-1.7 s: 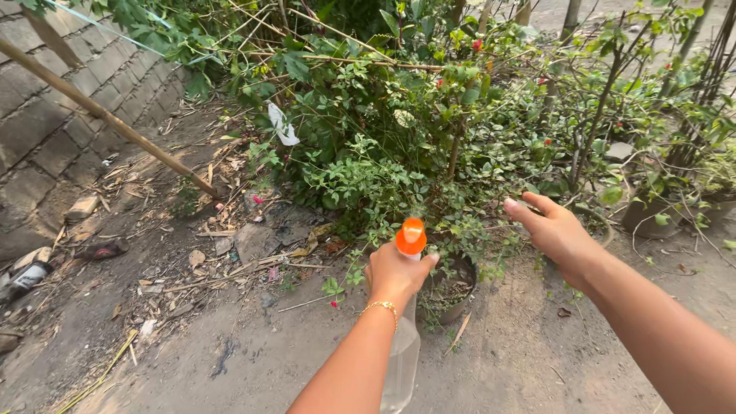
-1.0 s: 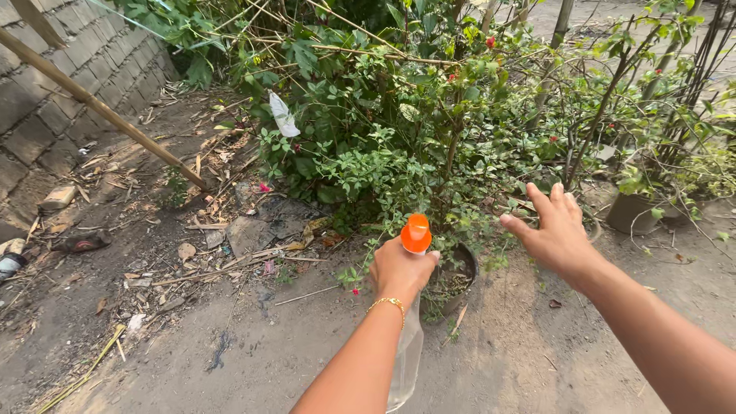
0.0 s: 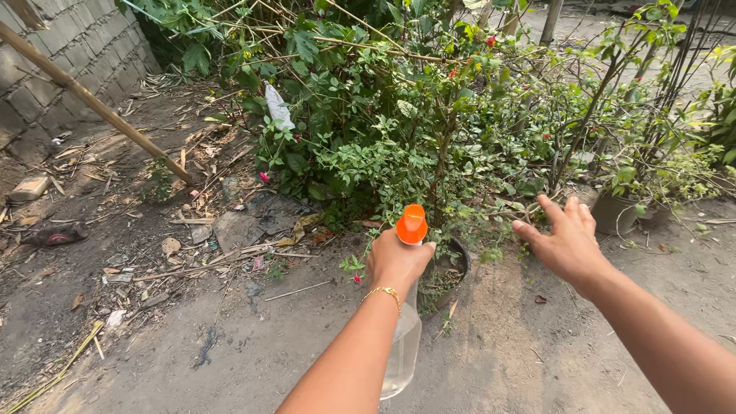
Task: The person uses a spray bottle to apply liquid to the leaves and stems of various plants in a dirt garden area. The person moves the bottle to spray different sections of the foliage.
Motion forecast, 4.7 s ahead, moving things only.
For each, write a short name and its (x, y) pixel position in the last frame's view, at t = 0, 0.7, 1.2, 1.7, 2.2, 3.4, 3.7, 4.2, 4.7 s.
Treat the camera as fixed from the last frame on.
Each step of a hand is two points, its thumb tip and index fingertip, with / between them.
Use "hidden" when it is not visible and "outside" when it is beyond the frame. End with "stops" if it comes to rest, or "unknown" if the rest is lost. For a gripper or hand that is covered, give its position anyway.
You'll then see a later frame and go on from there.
clear spray bottle with orange nozzle: (408, 304) (418, 309) (444, 308) (459, 303) (460, 283) (510, 231) (523, 220) (577, 204) (586, 240)
left hand: (431, 246)/(414, 243) (447, 253)/(427, 250) (468, 253)/(450, 245) (477, 248)/(459, 242) (476, 224)/(453, 213) (548, 164)/(513, 174) (568, 175)/(534, 163) (494, 186)/(459, 173) (476, 211)/(446, 190)
right hand: (515, 226)/(542, 195) (506, 220)/(528, 191) (534, 220)/(555, 193) (549, 214)/(568, 188) (541, 196)/(556, 173) (505, 211)/(492, 183) (519, 192)/(513, 163) (572, 141)/(563, 135) (537, 177)/(536, 171)

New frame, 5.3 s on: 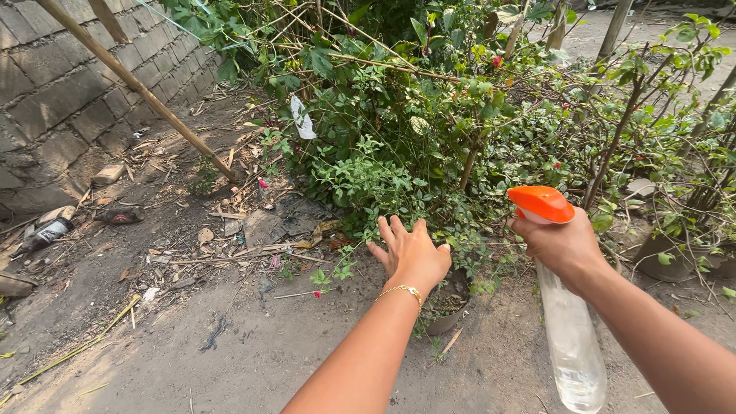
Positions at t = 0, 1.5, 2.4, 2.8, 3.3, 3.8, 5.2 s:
clear spray bottle with orange nozzle: (561, 297) (586, 324) (520, 321) (532, 348) (537, 356) (532, 336) (590, 307)
left hand: (445, 251)/(418, 224) (449, 261)/(418, 222) (412, 265)/(386, 222) (405, 273)/(384, 227) (411, 275)/(388, 229) (419, 270)/(394, 226) (465, 260)/(426, 222)
right hand: (512, 224)/(518, 219) (534, 241)/(544, 237) (478, 240)/(490, 230) (487, 261)/(503, 257) (498, 263)/(513, 265) (489, 248)/(500, 243) (531, 239)/(533, 229)

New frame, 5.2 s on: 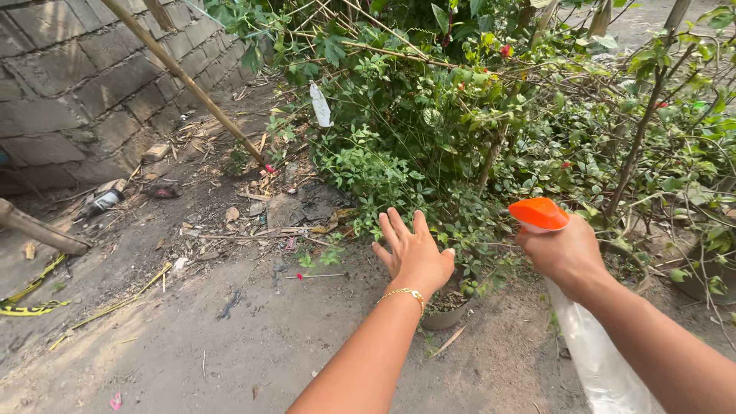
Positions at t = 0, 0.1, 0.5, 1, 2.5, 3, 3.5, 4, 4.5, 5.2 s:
clear spray bottle with orange nozzle: (575, 313) (583, 313) (590, 311) (596, 302) (541, 319) (517, 323) (488, 331) (470, 328) (460, 301) (504, 314)
left hand: (449, 254)/(414, 214) (453, 254)/(418, 215) (466, 258)/(430, 216) (472, 252)/(434, 209) (431, 252)/(403, 207) (416, 254)/(393, 204) (394, 260)/(376, 211) (378, 257)/(361, 208) (384, 252)/(367, 204) (404, 250)/(383, 204)
right hand: (520, 238)/(524, 228) (526, 236)/(535, 230) (532, 231)/(543, 224) (539, 231)/(543, 217) (490, 236)/(500, 236) (478, 241)/(494, 238) (462, 246)/(479, 247) (447, 244)/(463, 250) (446, 224)/(464, 208) (466, 230)/(479, 228)

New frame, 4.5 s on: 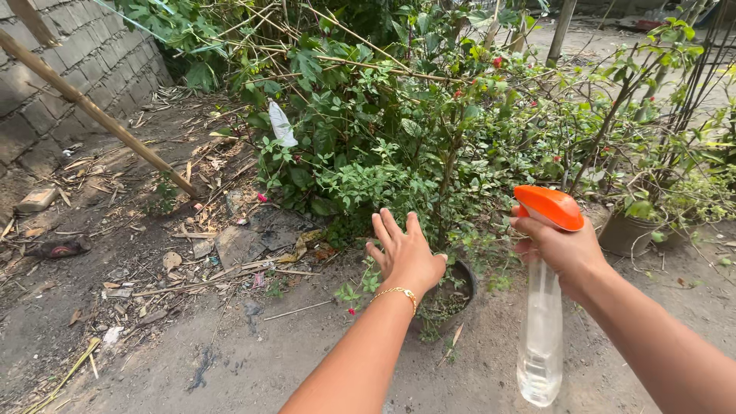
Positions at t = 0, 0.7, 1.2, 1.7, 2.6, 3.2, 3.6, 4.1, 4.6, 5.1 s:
clear spray bottle with orange nozzle: (544, 293) (582, 296) (578, 302) (562, 308) (550, 297) (547, 264) (529, 249) (522, 244) (512, 251) (526, 279)
left hand: (443, 261)/(408, 215) (459, 255)/(422, 213) (456, 257)/(418, 213) (440, 264)/(406, 217) (433, 258)/(395, 213) (436, 246)/(395, 206) (432, 242)/(388, 203) (428, 240)/(384, 203) (415, 244)/(371, 206) (412, 266)/(375, 220)
right hand: (514, 221)/(521, 204) (525, 225)/(530, 221) (519, 232)/(531, 232) (516, 236)/(528, 235) (498, 221)/(505, 220) (490, 201)/(494, 200) (473, 188)/(479, 188) (469, 188)/(474, 183) (456, 186)/(462, 188) (481, 205)/(487, 207)

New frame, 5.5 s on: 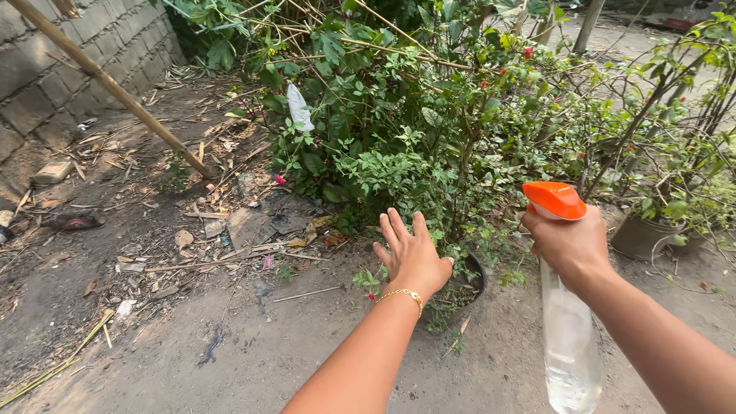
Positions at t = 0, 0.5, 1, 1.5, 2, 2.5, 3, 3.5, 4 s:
clear spray bottle with orange nozzle: (563, 297) (575, 310) (581, 310) (608, 305) (608, 301) (598, 295) (548, 261) (492, 261) (449, 294)
left hand: (450, 264)/(414, 215) (456, 268)/(422, 218) (460, 264)/(424, 216) (489, 258)/(452, 210) (495, 255)/(460, 207) (516, 260)/(480, 209) (583, 254)/(547, 189) (528, 214)/(503, 184) (483, 242)/(463, 228)
right hand: (526, 217)/(532, 218) (538, 228)/(547, 225) (539, 233)/(547, 232) (558, 226)/(564, 225) (559, 226)/(566, 224) (559, 217)/(572, 228) (534, 201)/(534, 200) (534, 185)/(502, 177) (579, 202)/(572, 206)

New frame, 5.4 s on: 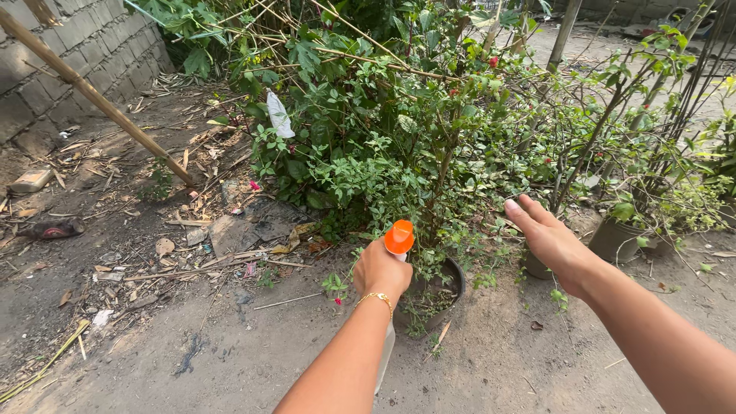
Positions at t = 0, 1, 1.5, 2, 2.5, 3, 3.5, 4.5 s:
clear spray bottle with orange nozzle: (389, 313) (401, 307) (418, 305) (450, 302) (459, 315) (470, 323) (476, 325) (497, 322)
left hand: (401, 263)/(395, 250) (421, 232)/(404, 237) (432, 235)/(412, 240) (464, 239)/(443, 243) (463, 241)/(438, 245) (469, 244)/(447, 252) (478, 248)/(455, 252) (513, 249)/(490, 256)
right hand: (509, 205)/(523, 197) (511, 221)/(527, 211) (525, 218)/(531, 207) (530, 224)/(532, 209) (543, 222)/(537, 210) (555, 226)/(546, 213) (564, 230)/(553, 219) (570, 228)/(557, 217)

